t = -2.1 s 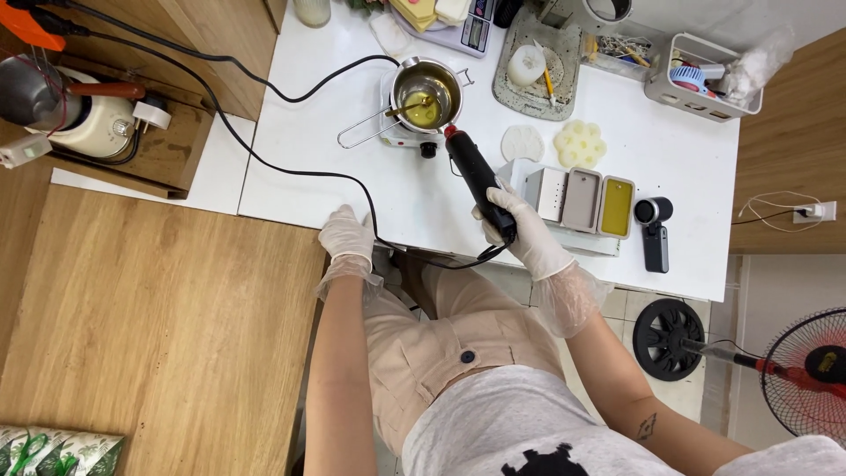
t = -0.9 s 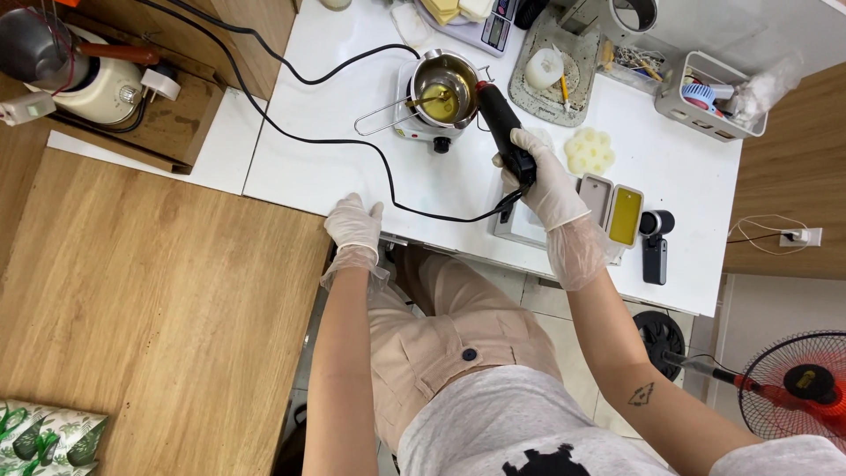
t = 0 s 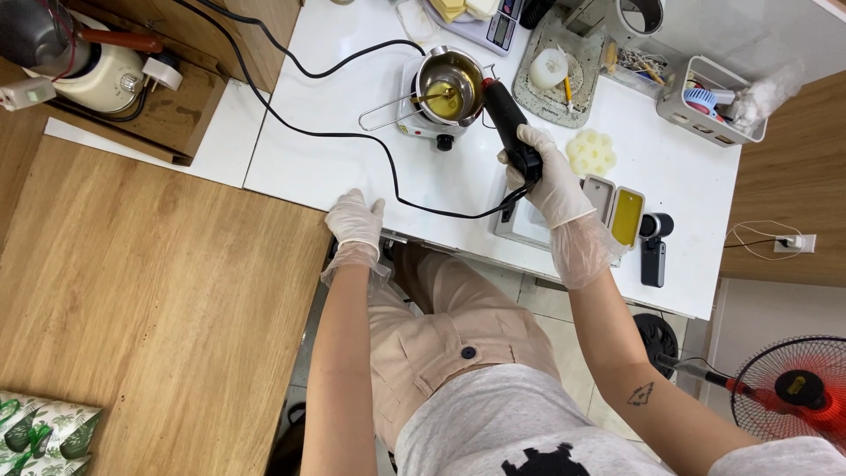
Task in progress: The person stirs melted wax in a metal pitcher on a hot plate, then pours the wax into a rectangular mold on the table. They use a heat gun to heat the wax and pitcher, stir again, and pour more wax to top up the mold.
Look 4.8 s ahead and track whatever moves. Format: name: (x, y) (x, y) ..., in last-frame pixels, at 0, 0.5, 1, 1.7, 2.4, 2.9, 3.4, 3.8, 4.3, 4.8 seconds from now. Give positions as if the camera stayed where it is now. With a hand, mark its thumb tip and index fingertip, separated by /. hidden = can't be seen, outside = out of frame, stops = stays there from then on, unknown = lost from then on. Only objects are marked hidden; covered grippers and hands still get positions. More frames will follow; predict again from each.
black heat gun with red nozzle: (512, 130) (511, 130) (511, 117) (482, 104) (498, 85) (501, 88) (502, 82) (505, 90) (498, 89) (500, 77)
left hand: (382, 199)/(353, 205) (382, 199)/(353, 207) (383, 198)/(355, 205) (384, 195)/(355, 202) (385, 194)/(356, 199) (383, 149)/(382, 163) (361, 92)/(377, 92) (352, 68)/(369, 72) (356, 58)/(374, 65) (358, 57)/(376, 65)
right hand: (525, 128)/(520, 128) (526, 127)/(519, 129) (526, 113)/(514, 122) (501, 90)/(487, 109) (521, 68)/(507, 91) (525, 69)/(511, 88) (516, 67)/(503, 90) (521, 79)/(514, 103) (516, 77)/(513, 102) (516, 68)/(506, 94)

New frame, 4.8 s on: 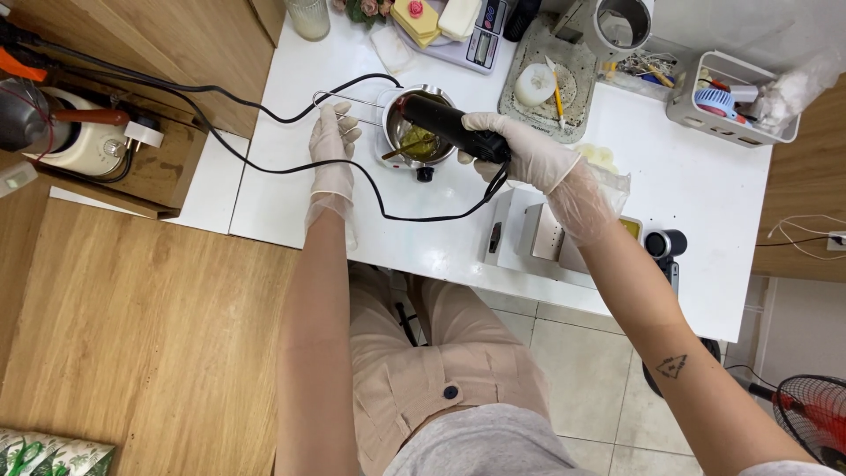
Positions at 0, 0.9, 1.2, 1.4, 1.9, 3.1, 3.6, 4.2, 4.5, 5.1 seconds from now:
black heat gun with red nozzle: (452, 127) (450, 136) (452, 134) (452, 136) (457, 136) (461, 132) (469, 123) (461, 221) (452, 214) (454, 210)
gold stirring spoon: (402, 149) (404, 149) (406, 148) (405, 148) (408, 145) (434, 134) (434, 134) (435, 133) (435, 130) (438, 124)
left hand: (325, 103)/(346, 107) (326, 103)/(346, 106) (327, 105)/(346, 108) (327, 104)/(345, 107) (326, 105)/(344, 109) (369, 183)/(378, 189) (402, 198)/(409, 202) (403, 197)/(412, 202) (413, 196)/(421, 199) (431, 203)/(455, 198)
right hand: (466, 119)/(463, 142) (467, 127)/(463, 149) (469, 126)/(465, 149) (468, 127)/(465, 147) (473, 126)/(468, 145) (479, 126)/(467, 138) (484, 113)/(473, 128) (482, 227)/(469, 227) (471, 224)/(456, 213) (468, 217)/(451, 211)

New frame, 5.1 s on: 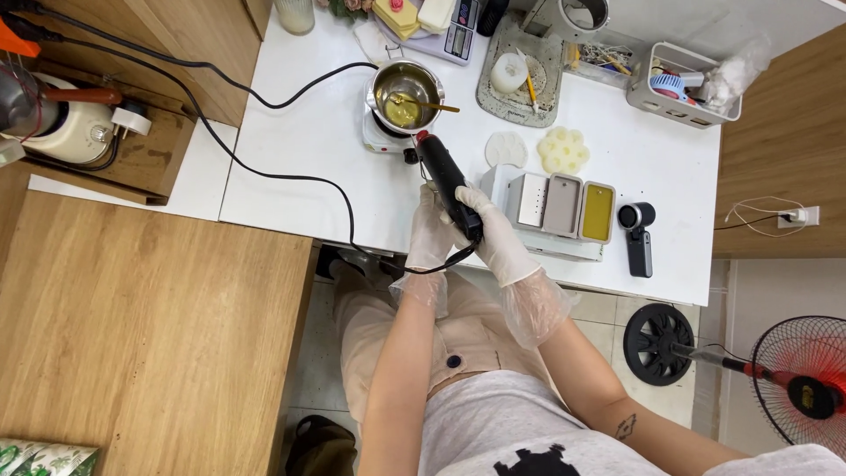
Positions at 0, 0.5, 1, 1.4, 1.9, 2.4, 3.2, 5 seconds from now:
black heat gun with red nozzle: (448, 185) (441, 184) (462, 175) (474, 177) (443, 159) (456, 151) (474, 201) (287, 227)
steel pitcher with wire handle: (406, 98) (406, 95) (407, 97) (404, 100) (407, 102) (400, 104) (432, 74) (432, 74)
gold stirring spoon: (430, 104) (428, 103) (429, 108) (423, 114) (413, 108) (427, 102) (449, 93) (449, 93)
left hand: (423, 188)/(446, 184) (451, 194)/(448, 181) (411, 187)/(425, 188) (383, 190)/(395, 194) (364, 191)/(378, 196) (353, 192)/(372, 193) (309, 269)/(328, 254) unknown
right hand: (462, 189)/(445, 188) (451, 184)/(435, 185) (481, 175)/(461, 184) (503, 175)/(483, 182) (470, 164)/(449, 170) (498, 176)/(462, 178) (514, 236)/(473, 245) (285, 265)/(290, 242)

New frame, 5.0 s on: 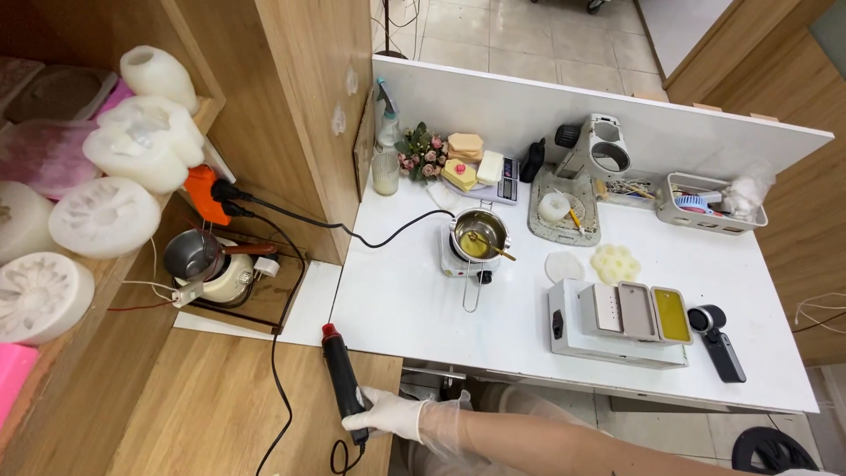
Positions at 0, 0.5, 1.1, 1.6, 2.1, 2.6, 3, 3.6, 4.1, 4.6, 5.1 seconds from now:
black heat gun with red nozzle: (344, 382) (331, 376) (330, 378) (324, 390) (333, 385) stops
right hand: (344, 423)/(345, 398) (332, 427)/(348, 408) (343, 422)/(358, 399) (342, 437)/(352, 418) (388, 367)/(375, 343) (548, 295)/(591, 233) (822, 290)/(770, 225) (790, 286)/(769, 259) (724, 350)/(594, 248) (501, 443)/(449, 373) (544, 347)/(506, 335)

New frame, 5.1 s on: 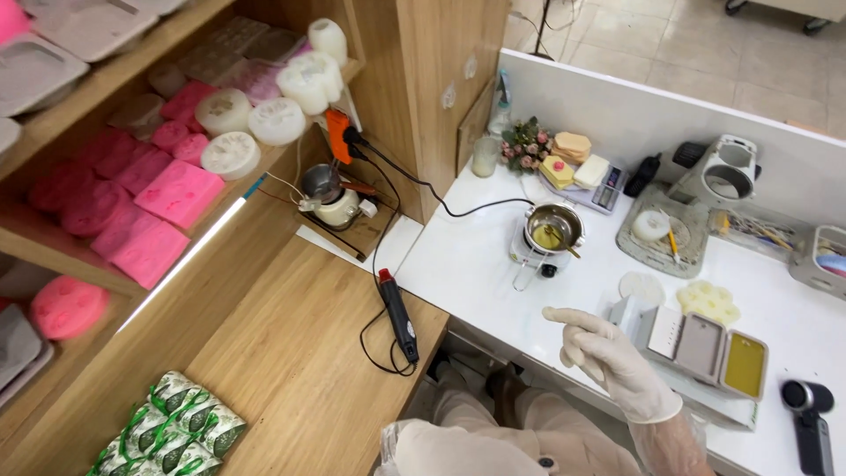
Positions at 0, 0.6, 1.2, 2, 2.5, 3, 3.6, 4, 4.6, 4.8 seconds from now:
steel pitcher with wire handle: (553, 229) (553, 229) (553, 229) (553, 229) (553, 229) (553, 229) (553, 229) (553, 229) (525, 237) (526, 238)
gold stirring spoon: (564, 243) (564, 243) (552, 254) (549, 247) (549, 253) (558, 255) (533, 247) (526, 247) (525, 236) (540, 245)
right hand: (575, 336)/(544, 319) (555, 349)/(543, 337) (546, 275)/(571, 263) (567, 267)/(570, 258) (561, 270)/(576, 264) (567, 268)/(574, 260) (543, 240)/(540, 237) (534, 240)/(535, 244) (538, 231)/(533, 241) (542, 232)/(536, 246)

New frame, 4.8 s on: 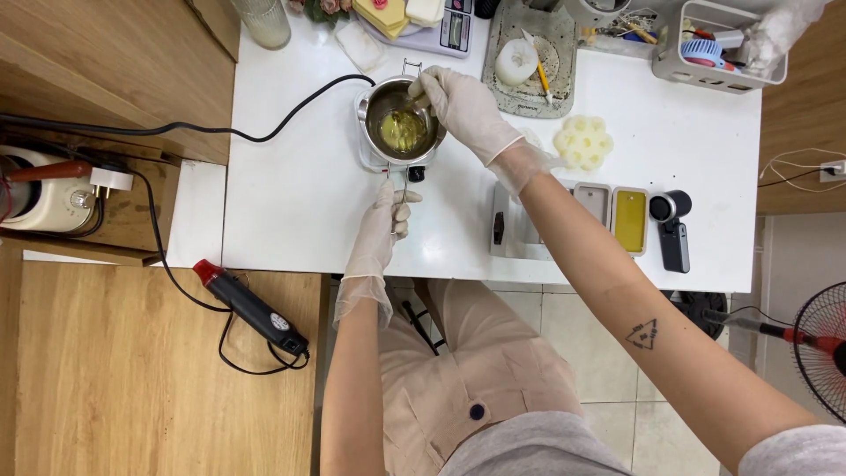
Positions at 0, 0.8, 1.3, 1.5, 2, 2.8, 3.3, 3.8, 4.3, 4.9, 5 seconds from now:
steel pitcher with wire handle: (400, 120) (479, 147) (605, 204) (629, 215) (595, 226) (528, 232) (564, 224) (604, 215) (614, 204) stops
gold stirring spoon: (424, 114) (512, 117) (617, 171) (618, 193) (529, 222) (485, 224) (515, 220) (532, 208) (585, 189) (589, 198) (590, 199)
empty gray rectangular mold: (591, 208) (591, 208) (591, 208) (591, 208) (593, 217) (572, 211) (598, 212) stops
left hand: (386, 179)/(417, 202) (439, 225)/(434, 253) (504, 263)/(494, 291) (520, 272)/(514, 295) (495, 288)/(492, 316) (457, 291)/(458, 319) (482, 287)/(479, 316) (512, 279)/(505, 303) (517, 264)/(502, 288) (519, 259)/(501, 275) (519, 257)/(500, 271)
right hand: (420, 80)/(418, 101) (565, 101)/(531, 108) (691, 165)/(645, 165) (679, 190)/(638, 184) (580, 266)/(601, 233) (538, 254)/(554, 225) (558, 265)/(557, 229) (583, 215)/(573, 201) (636, 205)/(618, 190) (636, 210)/(619, 198) (637, 211)/(619, 199)

